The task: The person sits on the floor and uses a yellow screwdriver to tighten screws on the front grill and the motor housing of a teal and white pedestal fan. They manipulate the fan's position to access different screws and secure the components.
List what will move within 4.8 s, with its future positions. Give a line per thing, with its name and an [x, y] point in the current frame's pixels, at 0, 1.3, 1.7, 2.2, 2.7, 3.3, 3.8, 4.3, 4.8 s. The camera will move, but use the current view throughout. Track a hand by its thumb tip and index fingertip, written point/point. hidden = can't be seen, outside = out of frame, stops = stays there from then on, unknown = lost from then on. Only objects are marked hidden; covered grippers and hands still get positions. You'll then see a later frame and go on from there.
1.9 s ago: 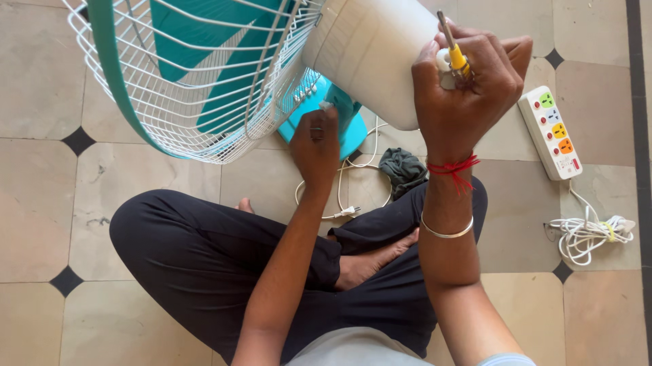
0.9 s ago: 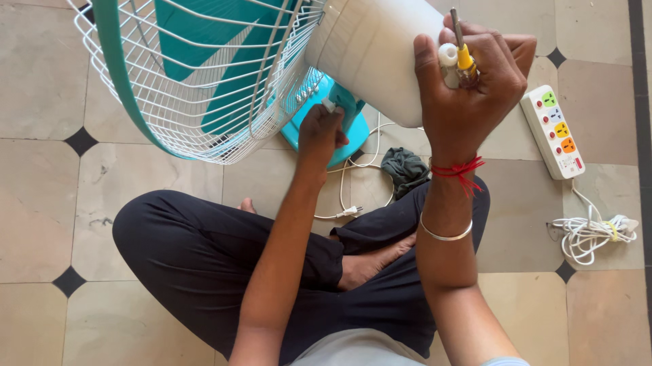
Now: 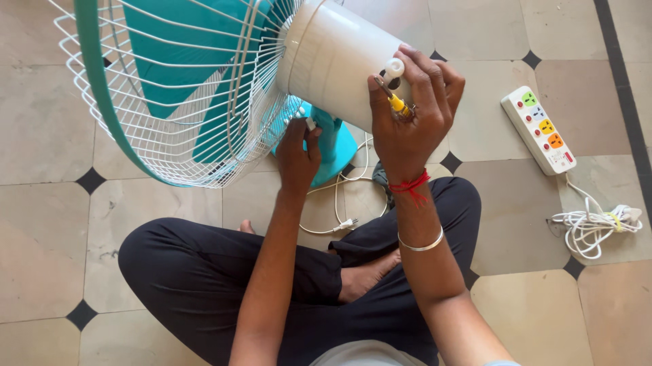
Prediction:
teal and white fan: [265, 81] [282, 68] [266, 75] [268, 72] [270, 75] [297, 77] [275, 70] [283, 66] [231, 55]
yellow screwdriver: [395, 102] [423, 124] [376, 142] [357, 137] [357, 134] [363, 134] [344, 137] [344, 153] [305, 191]
left hand: [317, 127]/[309, 134] [315, 126]/[317, 145] [339, 137]/[309, 118] [306, 114]/[313, 141] [315, 115]/[313, 134] [354, 134]/[322, 110] [355, 111]/[325, 94] [310, 118]/[296, 98] [226, 113]/[210, 92]
right hand: [371, 76]/[396, 58] [411, 97]/[416, 71] [366, 128]/[360, 130] [345, 126]/[341, 136] [346, 127]/[340, 127] [350, 132]/[349, 113] [332, 142]/[342, 112] [338, 153]/[333, 146] [305, 196]/[302, 190]

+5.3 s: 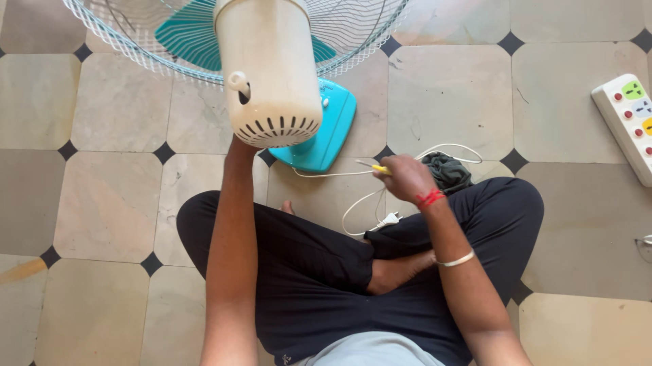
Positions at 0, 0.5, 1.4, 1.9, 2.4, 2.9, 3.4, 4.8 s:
teal and white fan: [265, 56] [283, 42] stops
yellow screwdriver: [380, 169] [399, 179] [471, 143] [426, 163] [442, 112] [387, 127] [316, 185] [236, 31]
white fan power cord with plug: [375, 191] [388, 186] [412, 173] [390, 163] [396, 192] [378, 193] [278, 32] [195, 42]
left hand: [273, 111]/[263, 92] [320, 171]/[300, 148] [315, 181]/[310, 190] [343, 164]/[333, 165] [205, 54]/[210, 66] [237, 87]/[237, 76] [304, 177]/[324, 160] [244, 83]/[244, 79]
right hand: [373, 174]/[383, 172] [386, 184]/[393, 178] [464, 145]/[466, 135] [409, 157]/[410, 150] [409, 101]/[401, 104] [375, 122]/[373, 118] [330, 185]/[319, 166] [225, 37]/[215, 23]

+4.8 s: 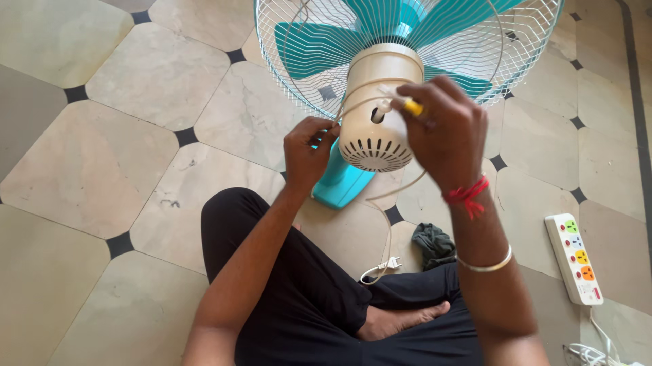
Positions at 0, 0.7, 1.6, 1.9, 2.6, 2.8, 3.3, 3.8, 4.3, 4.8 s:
teal and white fan: [387, 76] [395, 92] stops
yellow screwdriver: [411, 105] [448, 122] [425, 166] [393, 191] [372, 224] [384, 238] [381, 228] [397, 209] [404, 107] [457, 120]
white fan power cord with plug: [372, 94] [390, 103] [391, 106] [385, 109] [365, 197] [365, 207] [354, 189] [357, 175] [369, 107] [388, 114]
left hand: [335, 128]/[336, 125] [368, 114]/[367, 97] [343, 164]/[342, 153] [348, 182]/[347, 170] [358, 196]/[362, 187] [349, 194]/[352, 183] [337, 168]/[341, 163] [335, 149]/[336, 142] [342, 138]/[341, 135] [347, 153]/[352, 136]
right hand: [396, 102]/[400, 92] [427, 115]/[428, 106] [414, 155]/[411, 152] [387, 185]/[389, 170] [369, 218]/[372, 201] [384, 232]/[384, 222] [377, 214]/[378, 199] [386, 192]/[386, 185] [393, 106]/[398, 99] [424, 114]/[428, 112]

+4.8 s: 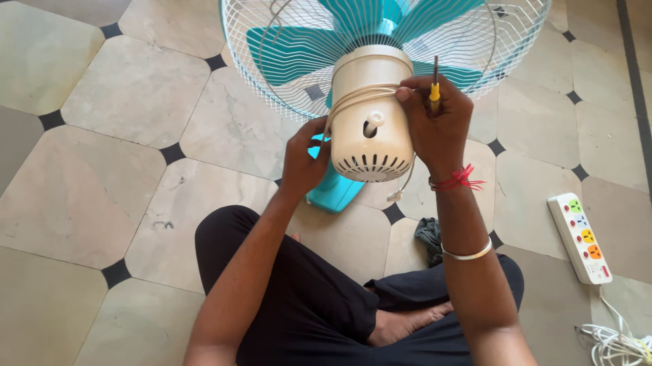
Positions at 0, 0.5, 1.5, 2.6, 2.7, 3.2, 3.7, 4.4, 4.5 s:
yellow screwdriver: [435, 91] [427, 88] [427, 112] hidden hidden [362, 185] [398, 191] [438, 158] [454, 151]
white fan power cord with plug: [365, 93] [359, 86] [361, 89] [344, 90] [345, 90] [355, 81] [360, 83] [361, 90] [360, 89]
left hand: [328, 138]/[331, 120] [331, 136]/[331, 122] [319, 108]/[315, 109] [348, 177]/[333, 158] [351, 179]/[336, 161] [319, 165]/[318, 155] [300, 133]/[286, 119] [315, 131]/[308, 90] [318, 129]/[310, 92]
right hand: [401, 89]/[405, 86] [395, 85]/[397, 84] [408, 108]/[400, 102] [339, 172]/[338, 167] [336, 175]/[332, 175] [352, 176]/[346, 183] [388, 182]/[379, 188] [414, 149]/[411, 150] [418, 137]/[420, 134]

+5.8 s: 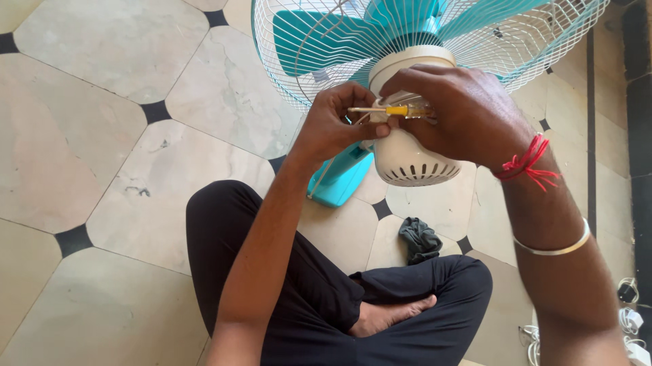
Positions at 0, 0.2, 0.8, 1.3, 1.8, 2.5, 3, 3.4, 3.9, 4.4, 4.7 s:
yellow screwdriver: [395, 110] [403, 107] [437, 109] [452, 96] [442, 92] [423, 88] [414, 83] [403, 82] [391, 78] [380, 77] [378, 78]
white fan power cord with plug: [377, 115] [382, 111] [404, 106] [410, 104] [404, 105] [387, 102] [388, 105] [380, 104] [371, 105] [365, 102] [365, 104]
left hand: [387, 129]/[378, 108] [387, 126]/[379, 110] [396, 126]/[387, 106] [400, 124]/[394, 105] [398, 123]/[396, 100] [379, 128]/[375, 86] [386, 125]/[389, 86] [381, 122]/[362, 104] [365, 124]/[364, 96] [366, 123]/[360, 97] [366, 124]/[369, 96]
right hand: [395, 128]/[387, 92] [396, 121]/[394, 91] [441, 118]/[441, 105] [436, 108]/[438, 104] [432, 109]/[432, 105] [422, 105]/[421, 99] [408, 105]/[415, 99] [403, 102]/[409, 99] [394, 98]/[400, 90] [385, 102]/[393, 90] [384, 100]/[391, 88]

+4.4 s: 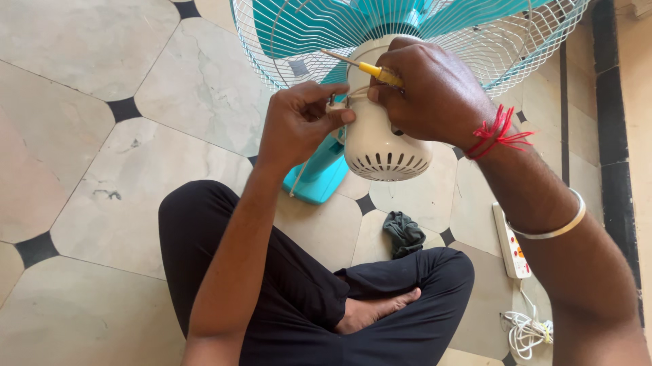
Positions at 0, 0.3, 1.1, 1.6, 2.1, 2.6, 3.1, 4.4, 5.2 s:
yellow screwdriver: [369, 69] [366, 70] [364, 79] [442, 123] [445, 140] [461, 137] [434, 155] [457, 122] [455, 134]
white fan power cord with plug: [352, 96] [353, 97] [351, 103] [386, 103] [387, 102] [382, 101] [381, 94] [384, 103] [388, 100]
left hand: [354, 117]/[346, 90] [354, 119]/[357, 89] [352, 118]/[345, 102] [368, 118]/[360, 87] [354, 127]/[343, 109] [348, 117]/[338, 110] [347, 118]/[335, 106] [348, 121]/[343, 104] [343, 123]/[337, 102]
right hand: [375, 95]/[382, 83] [373, 93]/[379, 81] [371, 100]/[375, 88] [400, 129]/[412, 111] [414, 128]/[429, 125] [423, 124]/[424, 138] [422, 138]/[425, 127] [427, 115]/[421, 118] [435, 120]/[425, 117]

